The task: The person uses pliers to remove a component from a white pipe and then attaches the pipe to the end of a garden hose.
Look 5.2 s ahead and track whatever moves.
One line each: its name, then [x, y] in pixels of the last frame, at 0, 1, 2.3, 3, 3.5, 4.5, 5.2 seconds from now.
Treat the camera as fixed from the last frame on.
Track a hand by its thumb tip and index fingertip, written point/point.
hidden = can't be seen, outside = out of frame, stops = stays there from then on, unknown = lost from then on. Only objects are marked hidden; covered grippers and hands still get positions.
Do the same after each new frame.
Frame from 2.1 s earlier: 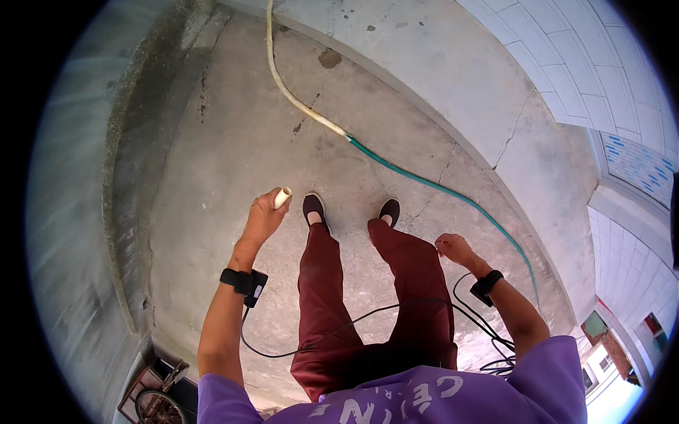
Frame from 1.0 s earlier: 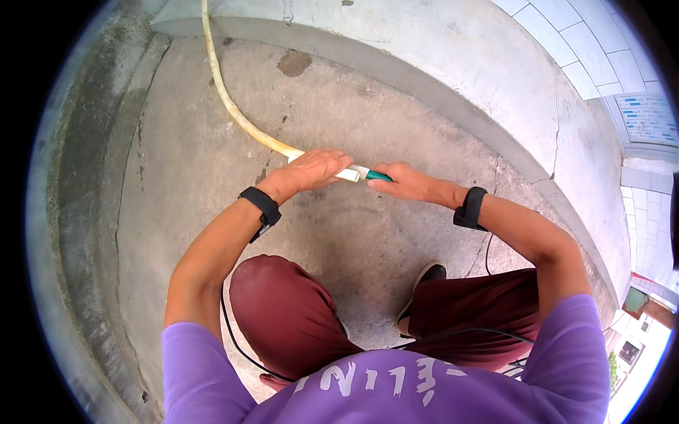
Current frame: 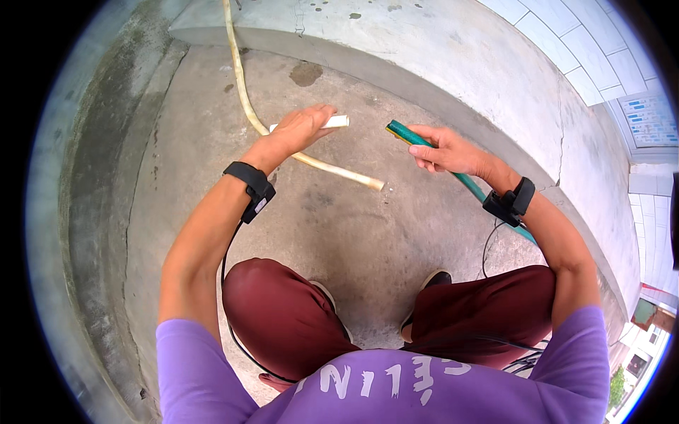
short white pipe: [327, 123] [441, 137] [455, 107] [418, 85] [441, 111] [433, 146] [419, 165]
green garden hose with yellow stripe: [416, 139] [502, 152] [488, 107] [489, 111] [489, 123] [488, 152] [479, 163]
left hand: [333, 128]/[331, 116] [442, 152]/[461, 120] [445, 163]/[456, 159] [401, 72]/[394, 61] [430, 110]/[429, 76] [436, 158]/[447, 130] [428, 175]/[438, 156]
right hand: [412, 146]/[401, 132] [475, 174]/[483, 160] [466, 118]/[457, 124] [458, 125]/[463, 110] [462, 135]/[477, 110] [470, 166]/[482, 156] [461, 184]/[475, 179]

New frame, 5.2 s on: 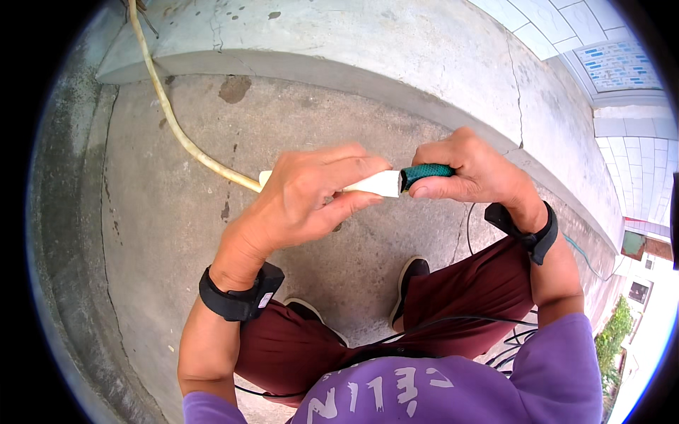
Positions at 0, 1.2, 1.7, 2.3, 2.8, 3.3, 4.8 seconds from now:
short white pipe: [359, 183] [356, 212] [359, 199] [365, 197] [356, 182] [352, 187] [430, 213]
green garden hose with yellow stripe: [428, 172] [413, 209] [434, 181] [431, 182] [424, 171] [416, 178] [410, 158]
left hand: [371, 193]/[379, 168] [377, 226]/[398, 192] [388, 221]/[404, 187] [392, 216]/[402, 185] [384, 195]/[391, 165] [383, 203]/[392, 172] [411, 191]/[417, 191]
right hand: [411, 196]/[428, 180] [407, 203]/[421, 210] [426, 217]/[423, 193] [425, 213]/[424, 195] [413, 199]/[422, 169] [405, 204]/[425, 178] [427, 230]/[428, 195]

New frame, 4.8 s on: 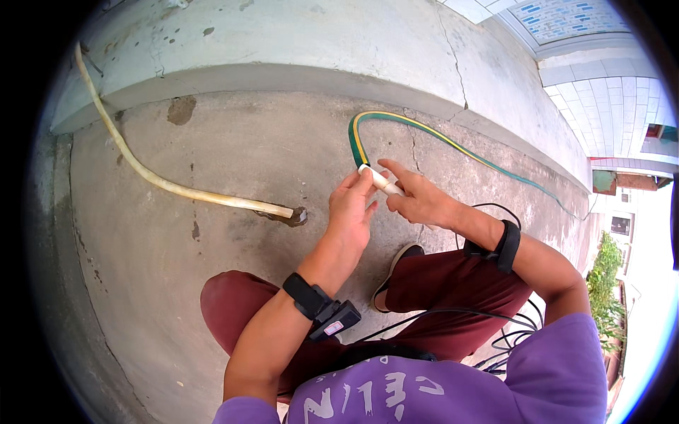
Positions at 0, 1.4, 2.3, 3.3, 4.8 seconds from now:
short white pipe: [386, 185] [426, 129] [446, 149] [424, 173] [426, 191]
green garden hose with yellow stripe: [356, 138] [395, 130] [396, 145] [394, 171] [385, 164]
left hand: [363, 168]/[370, 168] [401, 167]/[389, 147] [428, 147]/[415, 144] [402, 173]/[393, 172] [392, 148]/[382, 156]
right hand: [387, 202]/[381, 169] [413, 148]/[414, 140] [452, 160]/[440, 147] [430, 178]/[434, 171] [414, 160]/[416, 197]

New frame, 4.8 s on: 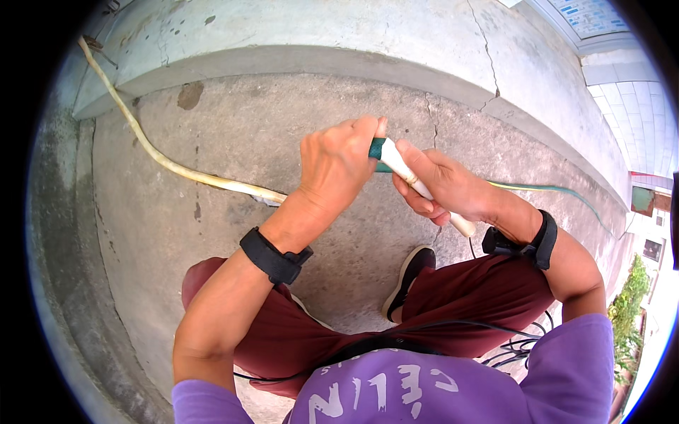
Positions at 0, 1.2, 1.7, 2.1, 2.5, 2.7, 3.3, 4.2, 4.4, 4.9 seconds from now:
short white pipe: [418, 185] [402, 178] [405, 183] [405, 189] [407, 194] [419, 215] [482, 100] [460, 68] [431, 107] [419, 102]
green garden hose with yellow stripe: [377, 149] [384, 166] [384, 171] [387, 181] [388, 179] [387, 183] [375, 146] [370, 125] [355, 119] [341, 109]
left hand: [380, 130]/[365, 139] [396, 136]/[370, 154] [396, 144]/[369, 162] [400, 150]/[373, 166] [400, 147]/[371, 166] [400, 148]/[371, 167] [396, 136]/[372, 148] [393, 122]/[385, 122] [384, 108]/[382, 104] [374, 97]/[371, 98]
right hand: [400, 144]/[407, 192] [391, 186]/[404, 168] [392, 199]/[400, 208] [393, 215]/[416, 217] [388, 214]/[422, 209] [388, 212]/[424, 212] [533, 26]/[513, 67] [538, 87]/[438, 45] [506, 186]/[409, 75] [505, 162]/[405, 72]

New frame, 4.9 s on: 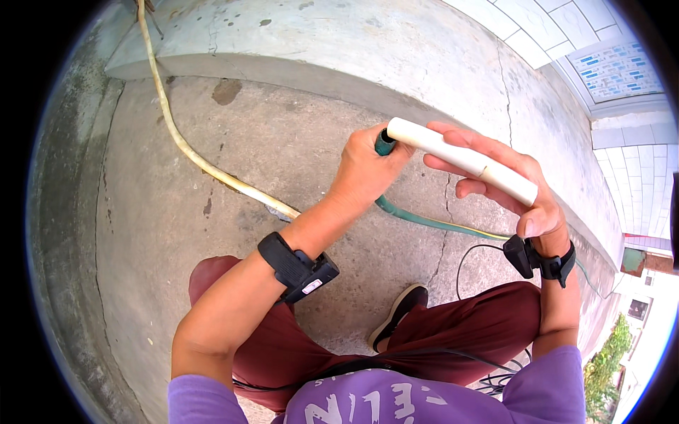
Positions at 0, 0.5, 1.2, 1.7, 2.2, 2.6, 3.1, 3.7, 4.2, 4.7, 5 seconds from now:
short white pipe: [465, 159] [451, 167] [440, 192] [434, 207] [430, 200] [451, 243] [454, 259] [453, 259] [454, 240] [436, 236] [432, 239]
green garden hose with yellow stripe: [383, 145] [396, 160] [408, 180] [409, 189] [397, 194] [421, 235] [426, 251] [430, 247] [432, 234] [421, 231] [421, 231]
left hand: [415, 142]/[410, 141] [414, 160]/[409, 155] [421, 169]/[397, 180] [415, 171]/[397, 179] [423, 215]/[406, 210] [437, 253]/[426, 246] [440, 271]/[430, 260] [440, 255]/[424, 246] [441, 244]/[426, 241] [430, 230]/[409, 229] [427, 229]/[408, 229]
right hand: [522, 215]/[455, 131] [455, 183]/[448, 156] [441, 209]/[458, 198] [429, 226]/[446, 224] [436, 218]/[455, 210] [449, 258]/[469, 245] [453, 275]/[476, 261] [452, 272]/[464, 275] [449, 255]/[467, 246] [435, 245]/[450, 247] [438, 241]/[442, 256]

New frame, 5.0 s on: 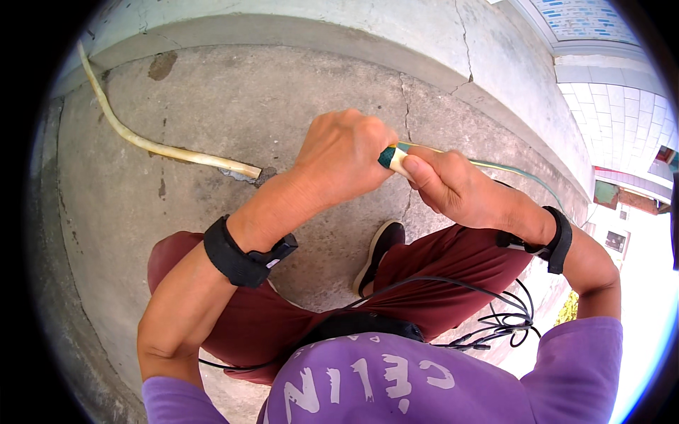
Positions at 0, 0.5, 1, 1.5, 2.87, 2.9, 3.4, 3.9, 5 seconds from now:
short white pipe: [401, 162] [433, 196] [401, 152] [404, 166] [407, 167] [407, 165] [419, 137] [427, 149] [435, 191]
green garden hose with yellow stripe: [386, 157] [385, 169] [383, 151] [385, 163] [379, 155] [378, 152] [394, 140] [398, 148] [445, 154]
left hand: [393, 154]/[372, 157] [389, 165]/[368, 165] [390, 152]/[365, 152] [391, 165]/[365, 161] [387, 166]/[378, 163] [386, 165]/[377, 162] [426, 152]/[390, 151] [415, 166]/[397, 149] [407, 143]/[390, 141]
right hand: [408, 162]/[415, 181] [407, 161]/[429, 206] [403, 159]/[419, 162] [408, 171]/[409, 165] [401, 150]/[416, 182] [400, 148]/[417, 182] [429, 128]/[427, 142] [432, 155]/[441, 152] [425, 148]/[435, 210]

